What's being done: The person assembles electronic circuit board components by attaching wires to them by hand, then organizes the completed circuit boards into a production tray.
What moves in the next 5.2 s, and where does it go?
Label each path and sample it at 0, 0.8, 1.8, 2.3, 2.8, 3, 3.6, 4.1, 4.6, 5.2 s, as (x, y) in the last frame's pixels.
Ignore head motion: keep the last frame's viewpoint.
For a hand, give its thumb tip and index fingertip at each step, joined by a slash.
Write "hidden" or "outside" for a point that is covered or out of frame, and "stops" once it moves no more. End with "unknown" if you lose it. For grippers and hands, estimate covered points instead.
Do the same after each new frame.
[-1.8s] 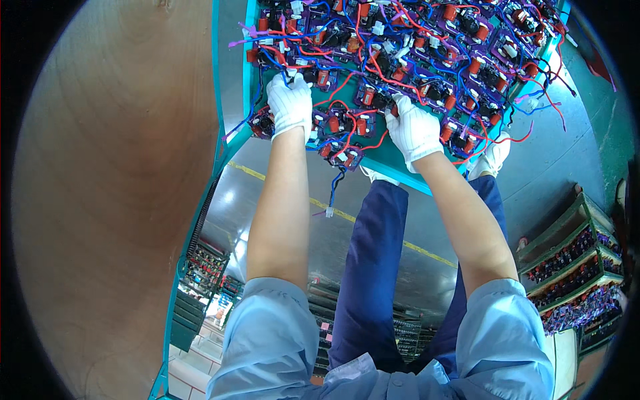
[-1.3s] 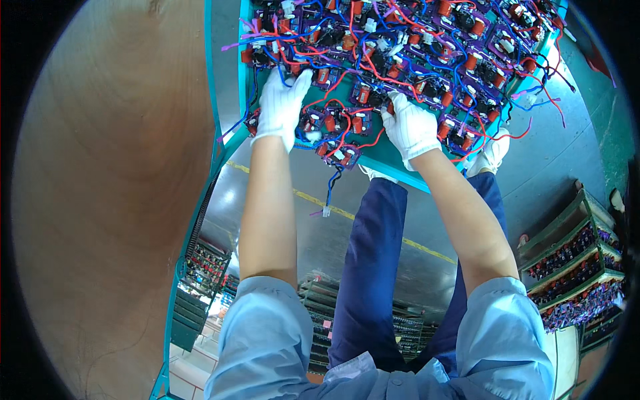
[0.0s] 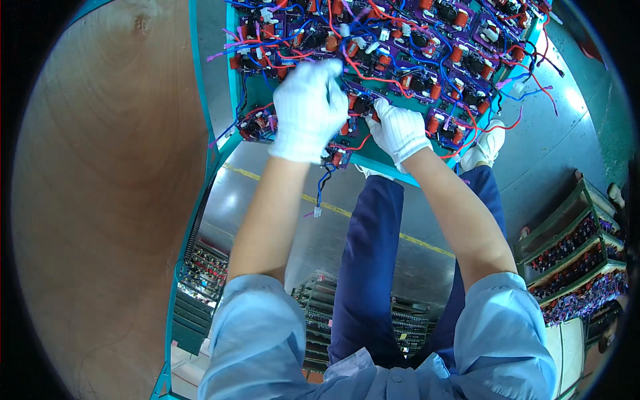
purple circuit board with wires: (363, 105) (337, 90) (347, 93) (353, 94) (350, 90) stops
purple circuit board with wires: hidden hidden hidden hidden hidden hidden hidden (399, 125) (390, 109) (388, 106)
left hand: (329, 84)/(332, 69) (340, 141)/(339, 117) (321, 94)/(300, 84) (333, 103)/(300, 80) (328, 103)/(301, 79) (325, 103)/(300, 81) (317, 78)/(296, 81) (381, 143)/(374, 133) (390, 125)/(373, 107) (403, 123)/(391, 119)
right hand: (371, 118)/(380, 111) (353, 103)/(361, 88) (363, 97)/(372, 85) (371, 97)/(377, 82) (364, 94)/(371, 79) (362, 94)/(368, 80) (362, 97)/(376, 84) (395, 150)/(414, 127) (386, 150)/(397, 126) (447, 138)/(447, 126)

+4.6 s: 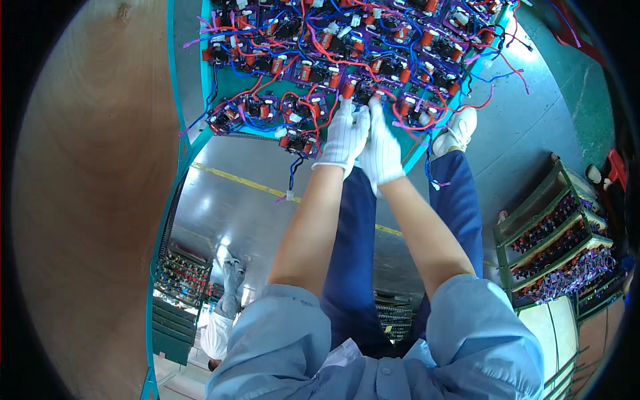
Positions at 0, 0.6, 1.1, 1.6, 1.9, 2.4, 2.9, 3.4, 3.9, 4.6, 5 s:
purple circuit board with wires: (224, 119) (224, 119) (224, 119) (224, 119) (228, 116) (224, 90) (219, 88) (219, 88) (229, 86) (235, 94) (223, 97)
purple circuit board with wires: (303, 110) (303, 110) (303, 110) (303, 110) (303, 110) (303, 110) (303, 110) (303, 110) (340, 122) stops
purple circuit board with wires: (299, 143) (299, 143) (299, 143) (299, 143) (299, 143) (295, 143) (297, 140) (348, 154) (353, 157) stops
left hand: (363, 110)/(345, 93) (376, 108)/(364, 106) (386, 143)/(383, 125) (229, 148)/(224, 133) (242, 121)/(220, 107) (235, 96)/(203, 82) (233, 129)/(223, 120) (278, 106)/(248, 100) (231, 99)/(213, 92) (252, 95)/(230, 84) (253, 112)/(225, 99)
right hand: (359, 135)/(370, 111) (421, 122)/(421, 111) (435, 108)/(423, 109) (436, 104)/(429, 102) (432, 121)/(442, 114) (326, 153)/(323, 130) (324, 156)/(317, 131) (375, 155)/(362, 129) (348, 125)/(340, 108) (364, 131)/(352, 108) (354, 135)/(350, 114)

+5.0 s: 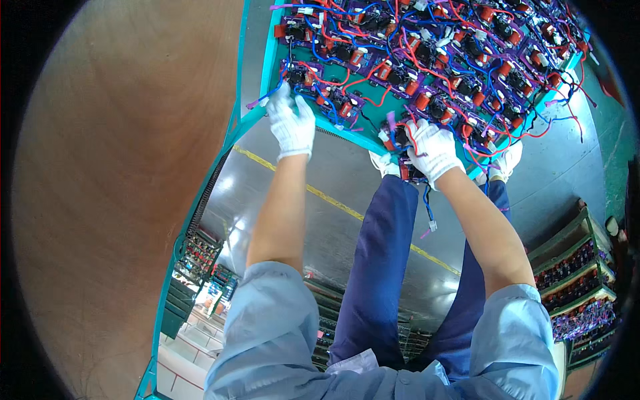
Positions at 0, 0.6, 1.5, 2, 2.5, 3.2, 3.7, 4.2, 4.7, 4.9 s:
purple circuit board with wires: (402, 134) (373, 118) stops
purple circuit board with wires: hidden hidden hidden hidden hidden hidden hidden hidden (576, 328) (530, 296)
left hand: (310, 102)/(284, 83) (338, 144)/(330, 130) (370, 219)/(365, 207) (378, 214)/(374, 211) (442, 188)/(427, 198) (525, 146)/(505, 142) (602, 114)/(590, 103) (627, 200)/(615, 193) (465, 331)/(472, 326) (495, 325)/(503, 323)
right hand: (408, 147)/(409, 125) (447, 173)/(455, 150) (484, 231)/(487, 222) (540, 275)/(539, 262) (600, 273)/(599, 255) unknown

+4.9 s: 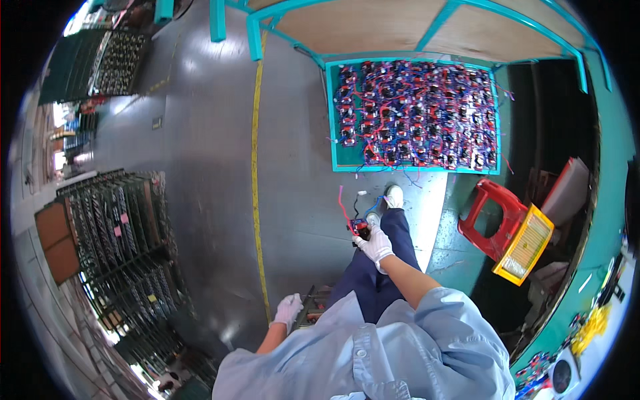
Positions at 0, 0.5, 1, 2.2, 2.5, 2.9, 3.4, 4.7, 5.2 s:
purple circuit board with wires: (360, 229) (345, 163) (353, 153) (353, 153) hidden hidden hidden hidden hidden
teal hinged rack tray with plywood underside: (430, 30) (430, 30) (430, 30) (429, 47) (435, 100) (432, 108) (466, 126) stops
left hand: (295, 294)/(299, 303) (306, 318)/(307, 317) (289, 280)/(291, 277) (385, 44)/(367, 34) (369, 145)/(369, 136) (375, 163)/(373, 154) (381, 180)/(371, 178) (537, 305)/(541, 303) (573, 293)/(576, 293)
right hand: (353, 238)/(365, 230) (339, 170)/(353, 169) (330, 199)/(335, 190) (386, 291)/(389, 285) (376, 280)/(381, 275) (353, 281)/(355, 280) (384, 280)/(384, 277) (547, 300)/(551, 289) (575, 299)/(576, 285)

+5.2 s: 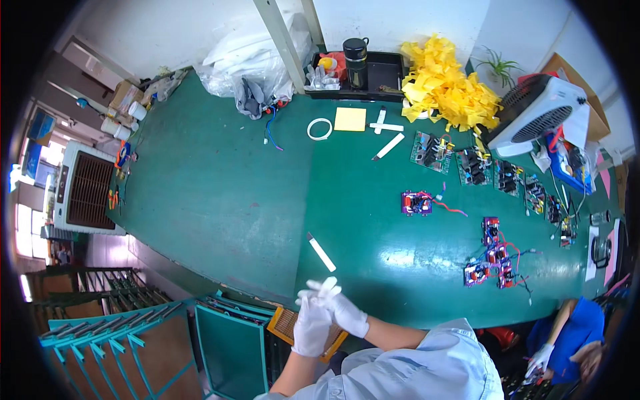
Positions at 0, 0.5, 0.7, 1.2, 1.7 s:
left hand: (314, 299)/(317, 286) (350, 298)/(328, 281) (325, 262)/(323, 258) (313, 255)/(321, 255) (311, 251)/(313, 254)
right hand: (321, 293)/(309, 284) (349, 242)/(344, 247) (329, 267)/(320, 256) (343, 268)/(332, 262) (352, 275)/(336, 265)

